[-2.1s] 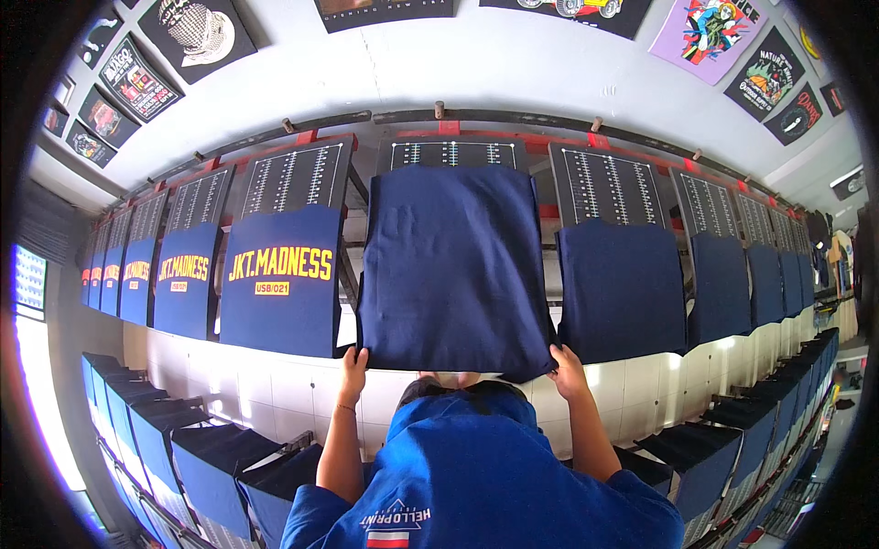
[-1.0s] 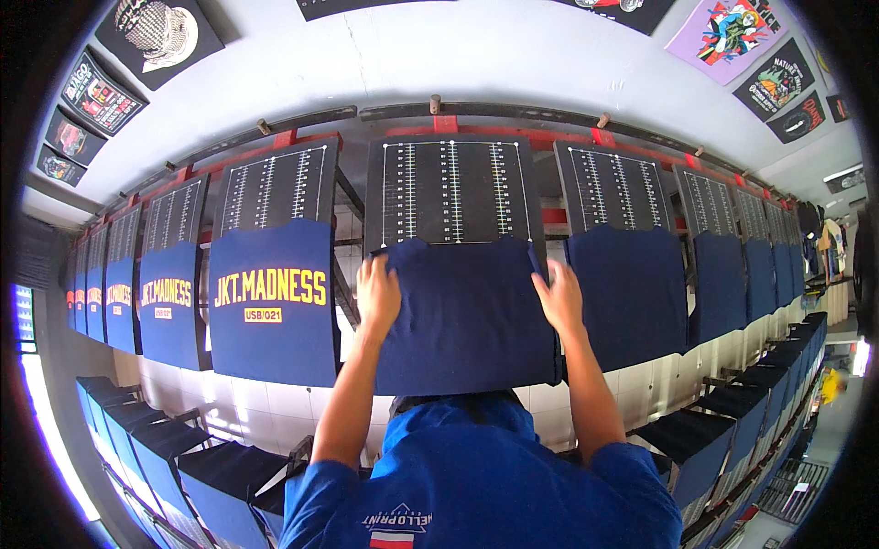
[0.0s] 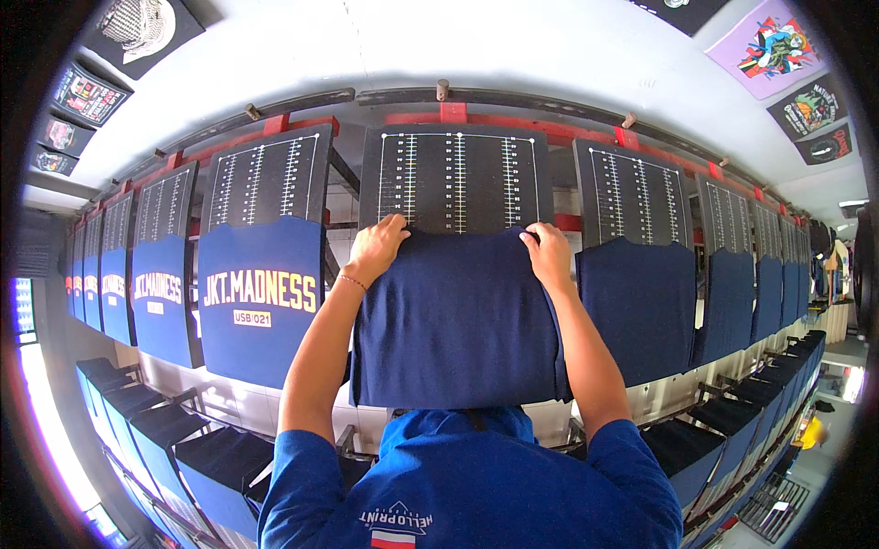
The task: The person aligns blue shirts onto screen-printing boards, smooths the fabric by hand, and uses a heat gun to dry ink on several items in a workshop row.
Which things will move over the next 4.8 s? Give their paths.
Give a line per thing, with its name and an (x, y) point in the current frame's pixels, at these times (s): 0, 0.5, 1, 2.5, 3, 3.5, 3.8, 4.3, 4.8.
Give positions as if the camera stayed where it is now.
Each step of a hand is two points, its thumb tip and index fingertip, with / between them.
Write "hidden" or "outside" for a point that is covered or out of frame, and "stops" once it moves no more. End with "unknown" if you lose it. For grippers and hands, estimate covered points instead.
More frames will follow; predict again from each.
navy blue T-shirt: (261, 302) (261, 302) (261, 302) (296, 289) (250, 308) (139, 128) (218, 273) (277, 281) (285, 305)
left hand: (407, 232)/(399, 227) (354, 342)/(355, 344) (352, 370)/(350, 374) (213, 337)/(229, 337) (222, 376)/(219, 351) (60, 295)/(56, 286) (148, 367)/(146, 355) (219, 352)/(226, 345) (216, 370)/(225, 369)
right hand: (525, 233)/(532, 230) (554, 347)/(564, 345) (557, 350)/(571, 340) (292, 342)/(305, 329) (180, 353)/(189, 363) unknown

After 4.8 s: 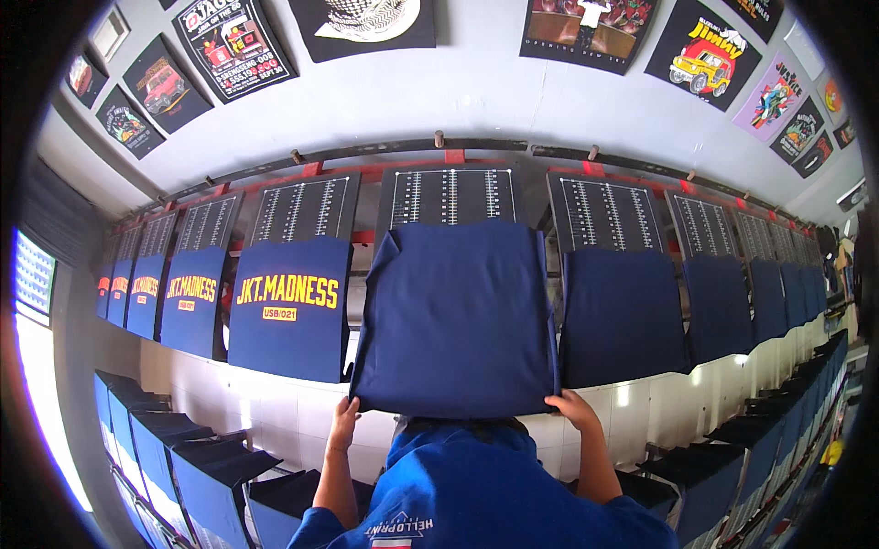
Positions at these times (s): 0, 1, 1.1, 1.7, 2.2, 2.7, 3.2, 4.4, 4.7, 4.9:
navy blue T-shirt: (457, 320) (455, 324) (455, 324) (447, 308) (446, 302) (446, 309) (438, 309) (396, 314) stops
navy blue T-shirt: (290, 306) (290, 306) (290, 306) (290, 306) (290, 306) (290, 306) (290, 306) (248, 306) (228, 247) (223, 211)
left hand: (355, 393)/(361, 394) (405, 266)/(401, 256) (407, 267)/(402, 257) (406, 245)/(399, 244) (426, 294)/(431, 266) (388, 285)/(373, 263) (325, 342)/(316, 327) (270, 348)/(266, 341) (180, 227)/(181, 221) (126, 198)/(128, 193)
right hand: (544, 392)/(544, 385) (506, 264)/(512, 253) (505, 265)/(510, 254) (503, 240)/(509, 238) (469, 288)/(469, 262) (433, 289)/(447, 260) (385, 295)/(395, 262) (212, 235)/(213, 246) (231, 128)/(244, 130) (296, 44)/(298, 50)

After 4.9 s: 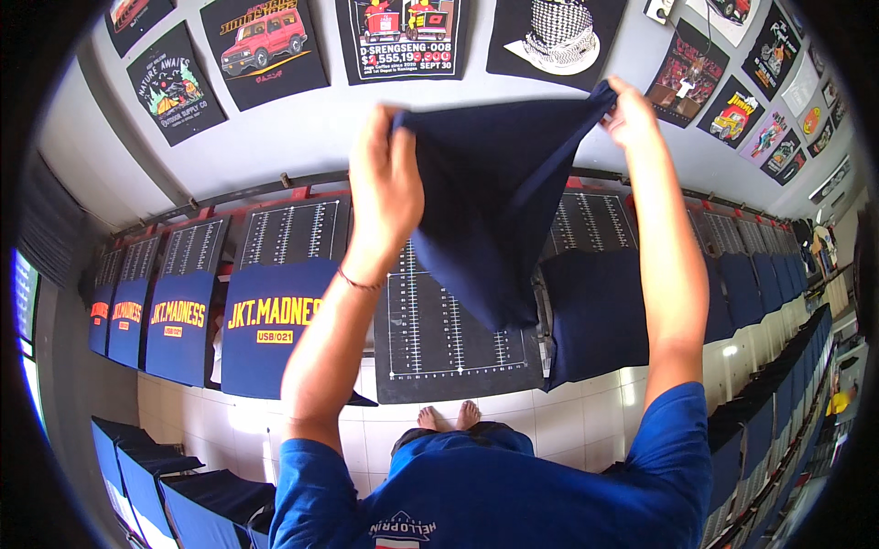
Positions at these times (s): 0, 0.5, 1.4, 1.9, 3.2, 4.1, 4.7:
navy blue T-shirt: (488, 199) (456, 120) (462, 314) (454, 323) (457, 339) (458, 307) (454, 327)
left hand: (398, 126)/(400, 121) (301, 86)/(299, 74) (393, 403)/(379, 382) (368, 405)/(370, 409) (406, 282)/(400, 278) (394, 259)/(391, 255) (404, 262)/(401, 261)
right hand: (610, 75)/(601, 78) (613, 1)/(598, 5) (555, 353)/(549, 353) (554, 384)/(550, 380) (499, 278)/(509, 267) (531, 257)/(534, 256) (498, 256)/(503, 255)

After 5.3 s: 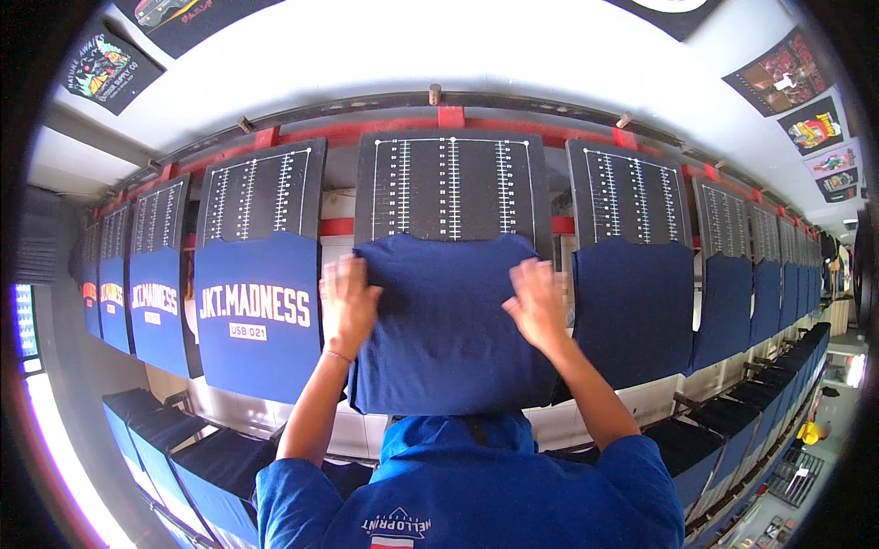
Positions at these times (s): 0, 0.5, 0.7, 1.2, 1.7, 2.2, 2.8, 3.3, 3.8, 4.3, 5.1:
navy blue T-shirt: (257, 314) (257, 314) (257, 314) (257, 314) (257, 314) (257, 314) (257, 314) (257, 314) (288, 307) (251, 320) (182, 278)
left hand: (375, 288)/(360, 261) (342, 290)/(360, 300) (352, 370)/(353, 378) (342, 385)/(342, 401) (339, 388)/(343, 403) (342, 385)/(345, 400) (350, 422)/(347, 417) (266, 428)/(265, 425) (223, 365)/(235, 367) (226, 404)/(222, 381) (128, 388)/(123, 377)
right hand: (511, 302)/(521, 270) (540, 272)/(570, 253) (555, 318)/(553, 318) (572, 375)/(571, 382) (581, 376)/(578, 381) (571, 377)/(574, 379) (462, 267)/(499, 238) (545, 261)/(576, 248) (272, 382)/(275, 380) (215, 374)/(214, 375) (236, 345)/(235, 306)

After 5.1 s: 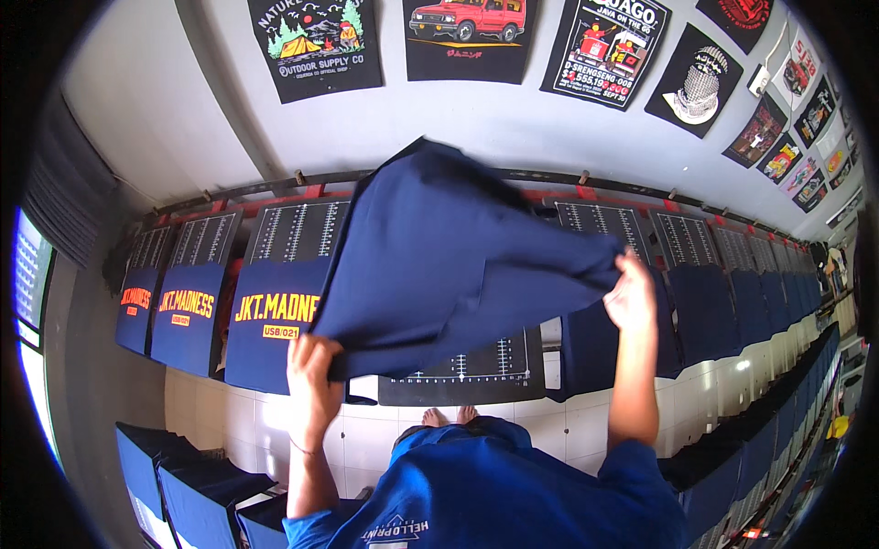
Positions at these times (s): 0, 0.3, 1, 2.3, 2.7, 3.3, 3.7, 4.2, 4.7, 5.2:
navy blue T-shirt: (446, 261) (454, 315) (457, 333) (463, 343) (459, 337) (457, 332) (460, 336) (451, 339) (456, 333) (456, 333)
navy blue T-shirt: (275, 324) (275, 324) (275, 324) (275, 324) (275, 324) (275, 324) (275, 324) (275, 324) (303, 334) (253, 327)
left hand: (325, 374)/(334, 354) (391, 421)/(382, 398) (366, 407)/(362, 416) (409, 281)/(407, 280) (409, 271)/(406, 268) (456, 316)/(461, 290) (424, 316)/(411, 288) (351, 337)/(333, 323) (237, 359)/(246, 364) (264, 375)/(261, 358)
right hand: (624, 259)/(618, 241) (558, 350)/(552, 344) (550, 412)/(547, 408) (508, 279)/(513, 277) (508, 268)/(514, 267) (462, 301)/(467, 278) (485, 322)/(490, 291) (402, 307)/(413, 279) (398, 322)/(399, 324) (240, 308)/(241, 311)

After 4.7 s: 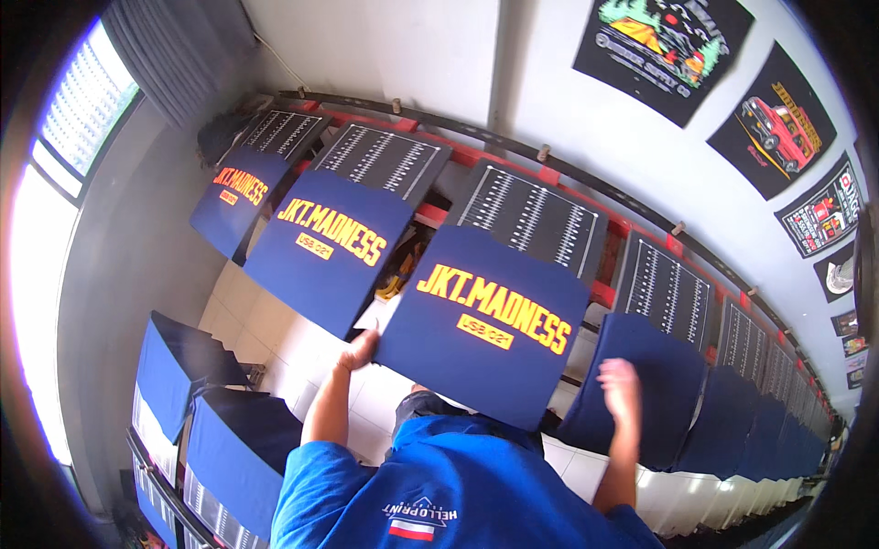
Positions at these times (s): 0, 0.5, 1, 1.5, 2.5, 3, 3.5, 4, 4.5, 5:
navy blue T-shirt: (481, 327) (479, 323) (577, 228) (499, 297) (481, 335) (480, 339) (482, 336) stops
left hand: (379, 321)/(383, 326) (446, 375)/(437, 346) (294, 178)/(296, 154) (395, 329)/(393, 296) (363, 345)/(356, 339) (422, 299)/(413, 288) (474, 244)/(469, 241) (474, 240)/(470, 233) (349, 225)/(334, 203) (264, 238)/(260, 230)
right hand: (608, 371)/(605, 371) (470, 296)/(465, 297) (820, 316)/(809, 287) (578, 387)/(575, 381) (535, 436)/(539, 437) (552, 359)/(574, 355) (572, 295)/(576, 300) (569, 286)/(574, 289) (585, 306)/(616, 307) (587, 312)/(612, 324)

